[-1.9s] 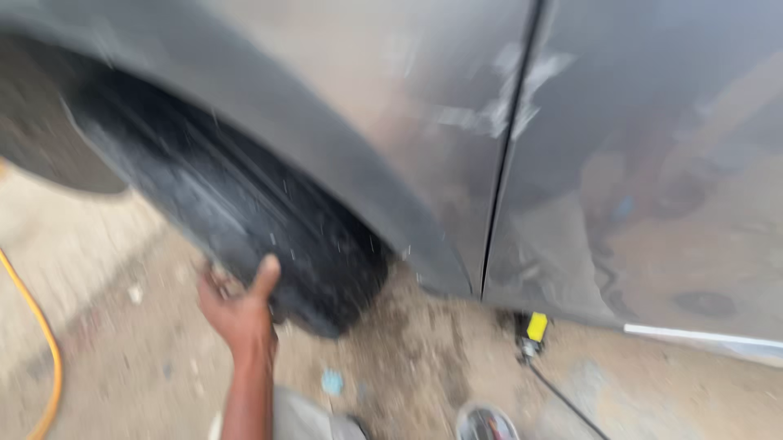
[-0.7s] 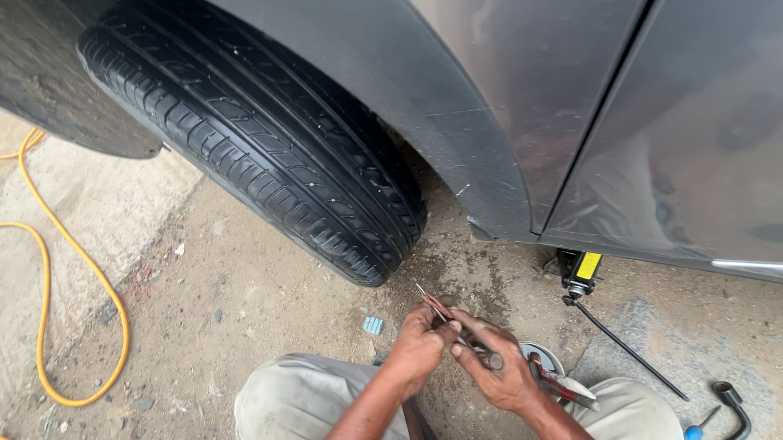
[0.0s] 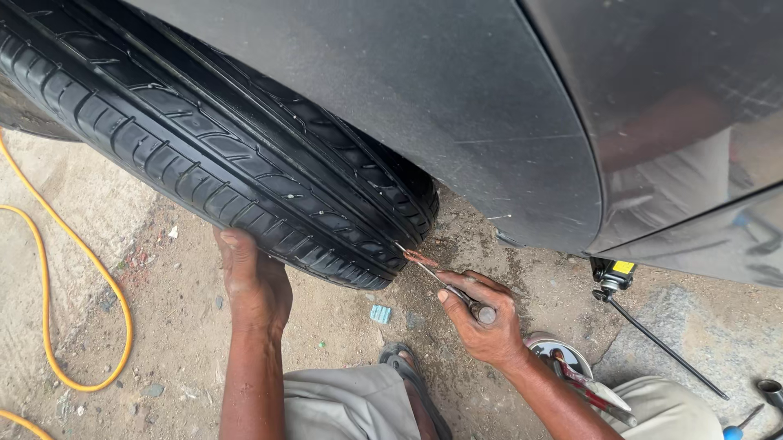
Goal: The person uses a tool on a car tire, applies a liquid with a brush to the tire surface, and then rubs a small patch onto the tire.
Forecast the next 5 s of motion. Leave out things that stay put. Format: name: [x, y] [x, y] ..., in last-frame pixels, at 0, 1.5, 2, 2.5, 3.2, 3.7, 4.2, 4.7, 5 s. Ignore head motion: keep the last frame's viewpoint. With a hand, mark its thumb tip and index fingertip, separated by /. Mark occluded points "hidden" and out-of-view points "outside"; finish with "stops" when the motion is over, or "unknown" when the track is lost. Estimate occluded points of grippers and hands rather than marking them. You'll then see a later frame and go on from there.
black car tire with silver hubcap: [220, 153] [273, 118] [283, 114] [269, 112] [274, 115] [271, 117] [284, 115] [291, 111] [292, 114]
metal T-handle plug insertion tool: [462, 298] [481, 287] [474, 269] [467, 252] [474, 257] [469, 264] [475, 247] [551, 253] [559, 252]
reddish-brown tire plug strip: [418, 258] [446, 258] [479, 248] [453, 232] [462, 235] [437, 234] [443, 222] [536, 239] [532, 237]
left hand: [230, 232]/[230, 191] [249, 206]/[291, 186] [252, 196]/[297, 172] [232, 186]/[276, 158] [229, 190]/[279, 165] [231, 187]/[279, 158] [241, 180]/[286, 156] [231, 186]/[279, 156] [231, 186]/[281, 161]
right hand: [443, 295]/[439, 277] [495, 306]/[464, 265] [493, 274]/[489, 254] [478, 262]/[464, 252] [469, 256]/[466, 244] [460, 264]/[455, 247] [465, 252]/[451, 238] [520, 242]/[524, 225] [529, 227]/[534, 212]

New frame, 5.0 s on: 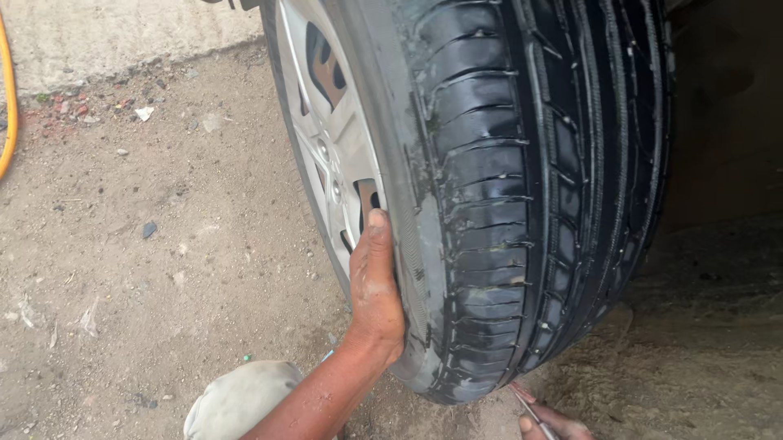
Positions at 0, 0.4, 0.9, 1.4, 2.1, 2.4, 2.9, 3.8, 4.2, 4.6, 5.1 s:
black car tire with silver hubcap: [471, 189] [464, 180] [454, 166] [450, 161] [448, 160] [445, 167] [447, 164] [442, 164] [434, 174] [426, 140] [426, 143]
metal T-handle plug insertion tool: [541, 424] [516, 419] [496, 398] [491, 399] [494, 403] [494, 406] [493, 404] [497, 406] [496, 404] [469, 370] [458, 370]
reddish-brown tire plug strip: [522, 392] [509, 389] [494, 379] hidden hidden hidden hidden hidden hidden hidden hidden
left hand: [372, 218]/[410, 210] [369, 218]/[404, 208] [361, 218]/[385, 200] [358, 220]/[393, 205] [354, 218]/[396, 211] [353, 218]/[393, 208] [353, 219]/[392, 215] [354, 220]/[391, 215] [352, 217]/[387, 210] [359, 279]/[336, 222] [461, 349]/[490, 286]
right hand: [528, 384]/[534, 370] [497, 387]/[505, 376] [479, 375]/[486, 369] [467, 373]/[477, 370] [479, 379]/[486, 377] [477, 383]/[485, 379] [474, 381]/[483, 373] [470, 381]/[479, 373] [474, 380]/[482, 376] [442, 370]/[469, 354] [432, 378]/[448, 366]

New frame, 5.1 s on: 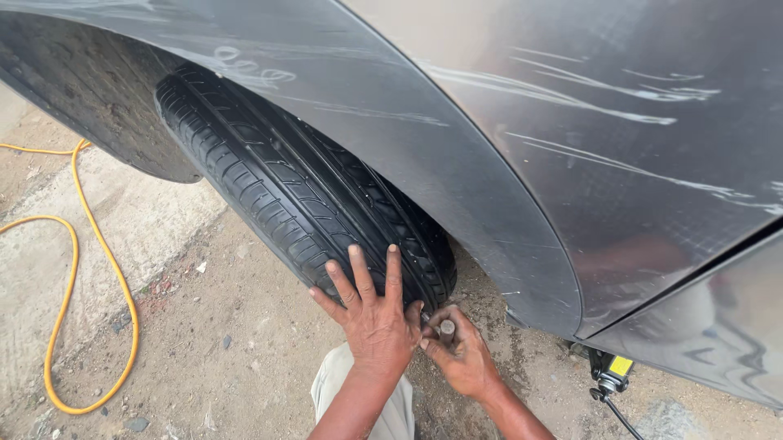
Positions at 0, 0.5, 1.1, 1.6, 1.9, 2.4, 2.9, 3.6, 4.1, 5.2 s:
black car tire with silver hubcap: [308, 189] [310, 200] [311, 201] [300, 197] [359, 239] [362, 230] [295, 188] [300, 184] [306, 186] [309, 185]
metal T-handle plug insertion tool: [440, 328] [433, 331] [462, 357] outside outside outside hidden hidden outside hidden
wide paintbrush with yellow bristles and grey-red handle: hidden hidden hidden outside outside outside outside [550, 399] [480, 369] [447, 376]
left hand: [421, 307]/[398, 251] [415, 301]/[394, 244] [420, 302]/[401, 246] [341, 271]/[263, 251] [329, 258]/[280, 220] [315, 247]/[276, 217] [341, 258]/[286, 226] [323, 292]/[288, 238] [322, 291]/[288, 237] [212, 184]/[232, 161]
right hand: [424, 342]/[431, 328] [426, 354]/[438, 354] [465, 366]/[472, 367] outside outside outside outside outside [506, 410]/[498, 387] [456, 397]/[455, 379]

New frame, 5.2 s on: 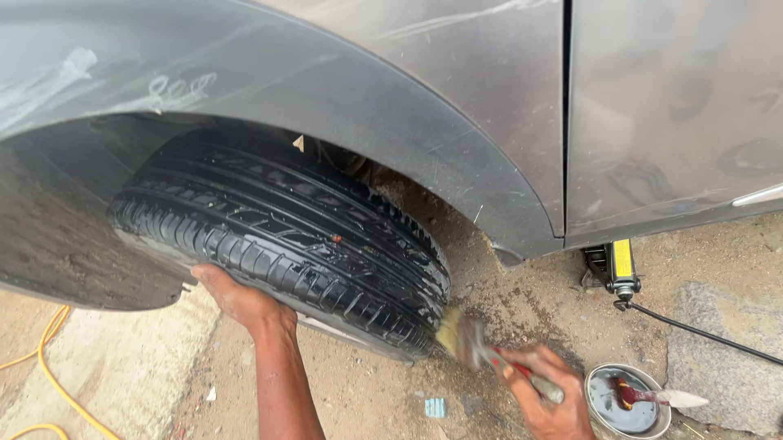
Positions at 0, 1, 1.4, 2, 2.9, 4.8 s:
black car tire with silver hubcap: [284, 242] [278, 242] [277, 241] [275, 236] [283, 239] [300, 244]
wide paintbrush with yellow bristles and grey-red handle: [487, 354] [480, 312] [414, 248] [405, 324] [483, 370] [638, 405]
left hand: [194, 272]/[206, 253] [144, 226]/[157, 226] [144, 226]/[155, 233] [122, 228]/[152, 209] [116, 200]/[151, 196] [150, 208]/[180, 191]
right hand: [503, 366]/[495, 352] [499, 324]/[488, 307] [461, 291]/[452, 274] [444, 379]/[433, 363] [495, 381]/[482, 366] [625, 406]/[624, 392]

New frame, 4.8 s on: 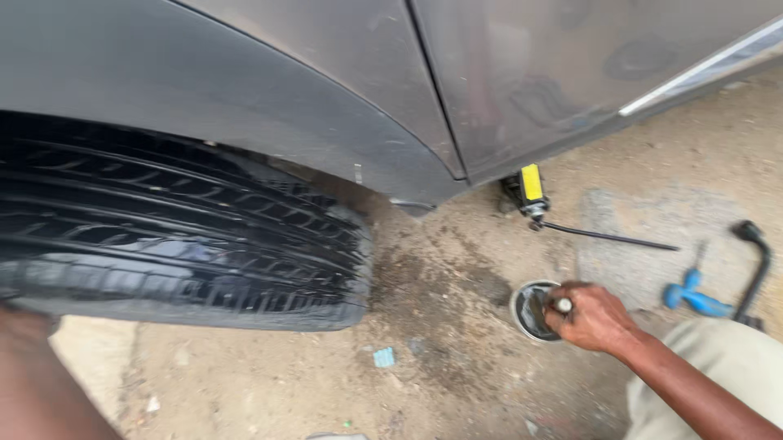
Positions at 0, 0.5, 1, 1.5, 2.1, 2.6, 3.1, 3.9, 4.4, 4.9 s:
black car tire with silver hubcap: [184, 232] [150, 226] [152, 223] [151, 222] [143, 236] [146, 233] [147, 232] [146, 241] [150, 254] [159, 248]
wide paintbrush with yellow bristles and grey-red handle: [553, 308] [566, 300] [357, 320] [345, 335] [306, 255] [261, 203] [383, 255] [371, 259] [418, 289] [396, 274]
right hand: [542, 313]/[541, 300] [593, 282]/[579, 277] [381, 337]/[375, 327] [385, 369]/[376, 353] [348, 294]/[344, 282] [272, 233]/[257, 215] [379, 264]/[366, 248] [375, 268]/[370, 260] [416, 292]/[412, 289] [393, 284]/[399, 287]

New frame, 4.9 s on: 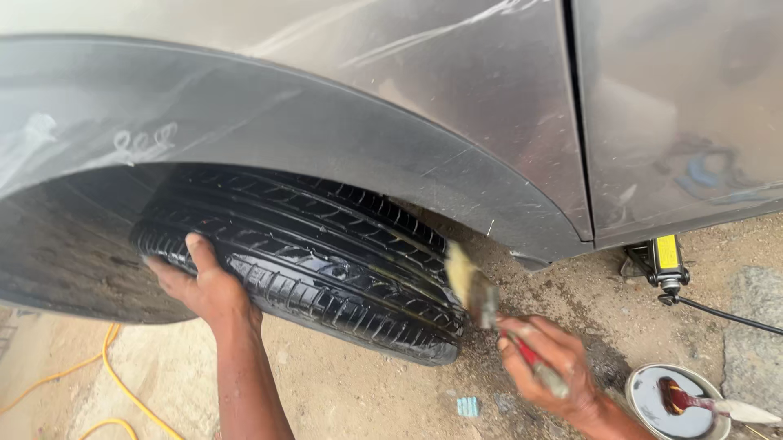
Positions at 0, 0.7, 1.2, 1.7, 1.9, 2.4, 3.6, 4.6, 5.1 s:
black car tire with silver hubcap: [300, 263] [292, 258] [283, 263] [290, 267] [289, 264] [292, 262] [293, 268] stops
wide paintbrush with yellow bristles and grey-red handle: [502, 325] [520, 329] [521, 363] [506, 381] [482, 391] [505, 413] [519, 324] [729, 421] [713, 423]
left hand: [196, 243]/[149, 252] [174, 244]/[139, 254] [136, 241]/[130, 234] [140, 228]/[175, 194] [136, 233]/[144, 216] [138, 232]/[164, 208] [179, 284]/[152, 288] [128, 244]/[168, 220] [126, 254]/[166, 223]
right hand: [498, 335]/[504, 339] [518, 328]/[509, 316] [513, 368]/[507, 366] [507, 397]/[505, 392] [495, 411]/[488, 391] [502, 431]/[498, 427] [513, 332]/[508, 319] [724, 424]/[711, 408] [698, 424]/[689, 401]

